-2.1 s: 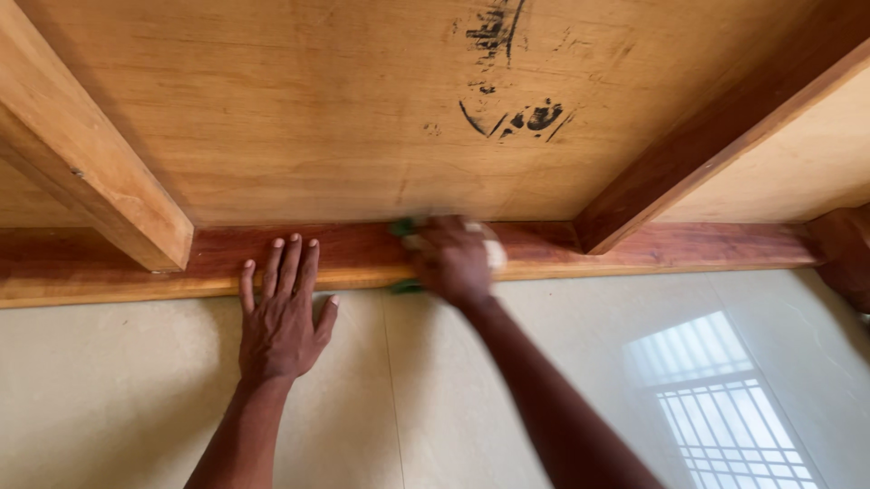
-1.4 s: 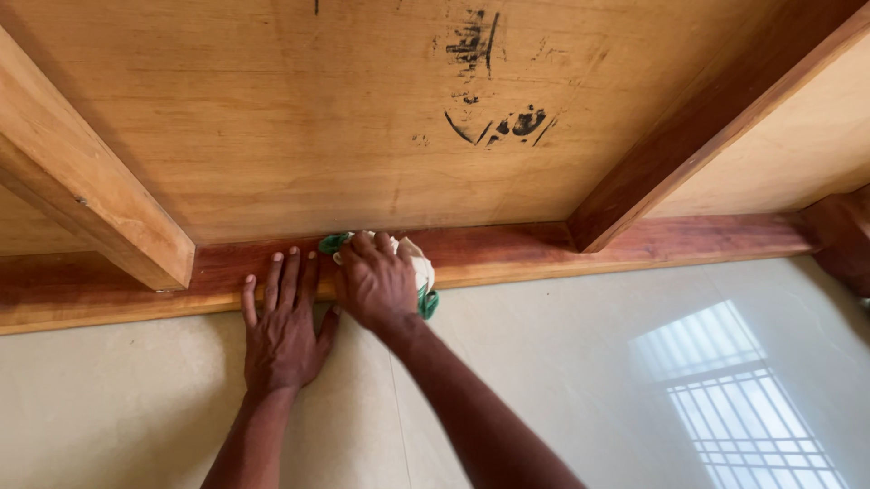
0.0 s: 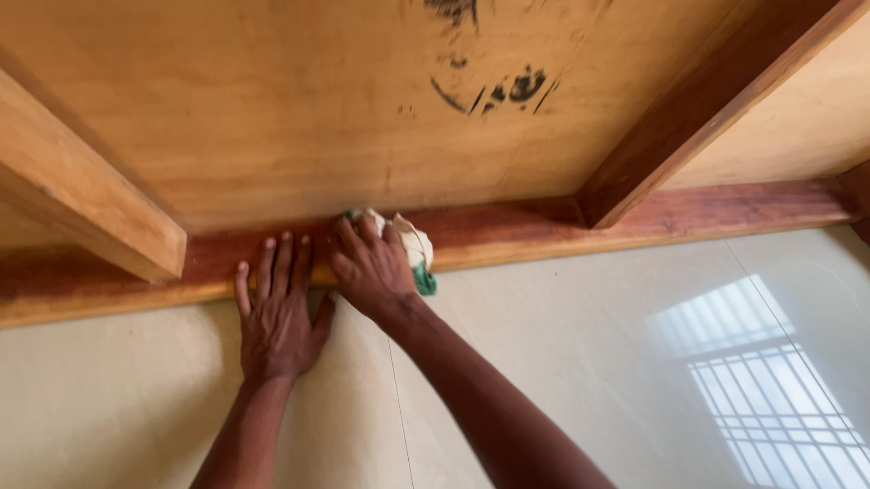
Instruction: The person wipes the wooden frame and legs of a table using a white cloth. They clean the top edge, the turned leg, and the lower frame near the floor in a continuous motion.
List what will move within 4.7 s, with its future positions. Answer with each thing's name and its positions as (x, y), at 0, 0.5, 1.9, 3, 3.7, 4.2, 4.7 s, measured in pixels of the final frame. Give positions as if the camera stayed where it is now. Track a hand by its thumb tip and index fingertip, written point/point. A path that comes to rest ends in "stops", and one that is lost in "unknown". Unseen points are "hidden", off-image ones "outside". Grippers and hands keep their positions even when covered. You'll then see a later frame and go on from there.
white cloth with green trim: (397, 249) (575, 230) (574, 247) (548, 258) (450, 267) (412, 276) (318, 283)
left hand: (333, 296)/(301, 239) (332, 290)/(302, 237) (352, 292)/(324, 238) (350, 289)/(316, 234) (346, 286)/(316, 233) (276, 295)/(248, 240) (185, 319)/(148, 289)
right hand: (348, 267)/(352, 261) (540, 213)/(535, 202) (536, 226)/(541, 210) (540, 251)/(534, 235) (439, 271)/(432, 247) (395, 269)/(387, 251) (300, 283)/(286, 258)

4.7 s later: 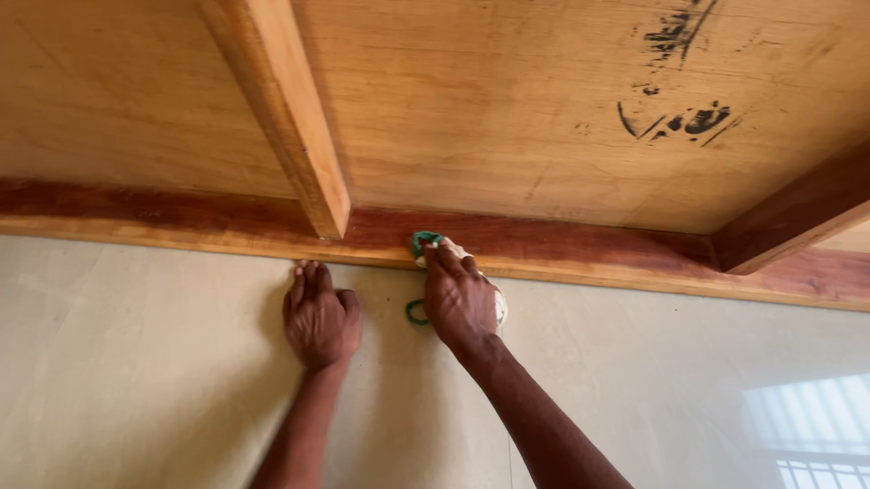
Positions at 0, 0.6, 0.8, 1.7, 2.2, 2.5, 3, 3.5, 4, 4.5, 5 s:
white cloth with green trim: (455, 273) (400, 272) (394, 253) (418, 258) (367, 248) (417, 253) (320, 252) (406, 254) (424, 266) (410, 263) (511, 269)
left hand: (336, 286)/(311, 255) (342, 287)/(311, 243) (334, 292)/(313, 244) (338, 280)/(281, 244) (342, 284)/(293, 246) (333, 278)/(282, 243) (343, 292)/(308, 246) (328, 288)/(297, 248) (323, 284)/(288, 237) stops
right hand: (440, 270)/(430, 246) (370, 261)/(371, 262) (365, 215)/(365, 205) (381, 257)/(364, 224) (324, 268)/(323, 268) (383, 251)/(366, 242) (311, 261)/(269, 226) (375, 255)/(354, 236) (384, 271)/(377, 247) (380, 264)/(362, 245) (491, 260)/(468, 240)

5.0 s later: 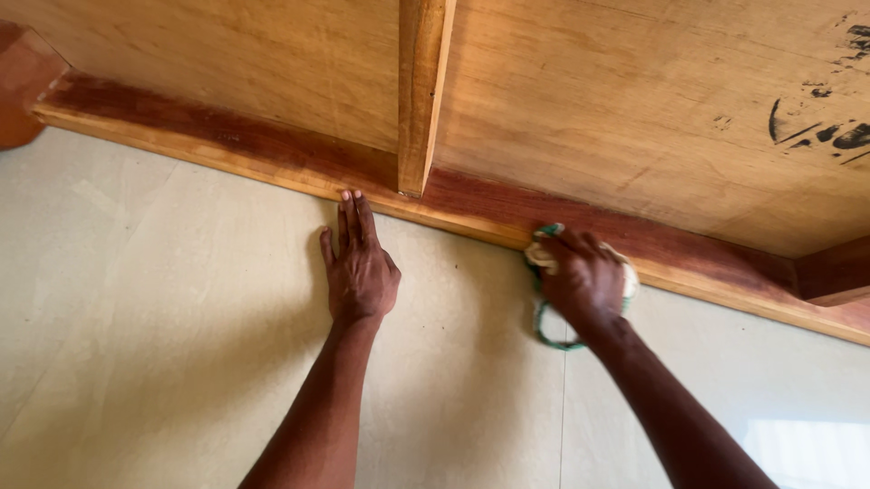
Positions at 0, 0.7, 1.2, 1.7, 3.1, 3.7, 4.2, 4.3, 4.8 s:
white cloth with green trim: (580, 276) (514, 263) (496, 254) (486, 214) (589, 252) (641, 265) (640, 269) (635, 262) (631, 262)
left hand: (378, 250)/(355, 192) (378, 255)/(375, 194) (372, 256)/(373, 191) (375, 260)/(383, 196) (378, 259)/(385, 199) (398, 260)/(422, 214) (406, 259)/(418, 210) (411, 260)/(412, 209) (441, 260)/(460, 215)
right hand: (559, 262)/(539, 236) (461, 249)/(460, 227) (467, 255)/(449, 222) (472, 196)/(470, 175) (556, 232)/(562, 204) (602, 249)/(615, 216) (586, 246)/(604, 208) (577, 247)/(595, 214) (575, 239)/(588, 220)

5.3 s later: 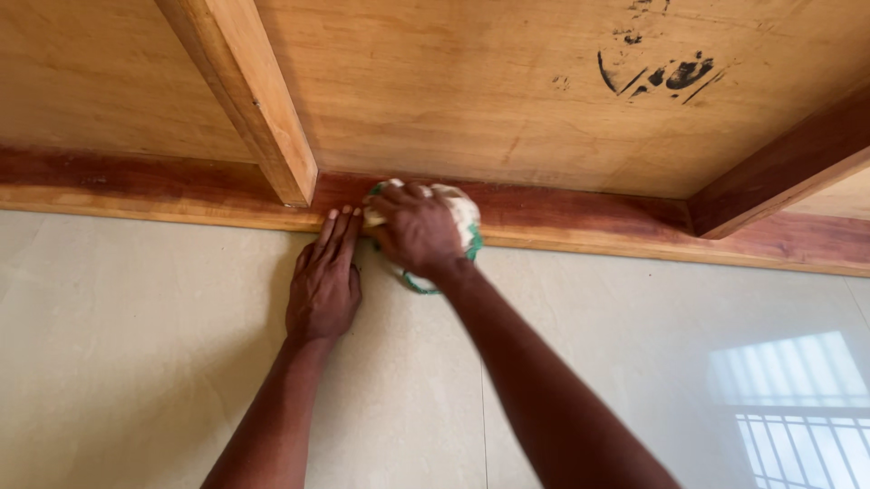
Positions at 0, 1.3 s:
white cloth with green trim: (432, 227) (429, 209)
right hand: (376, 228)/(372, 202) (372, 206)/(365, 180)

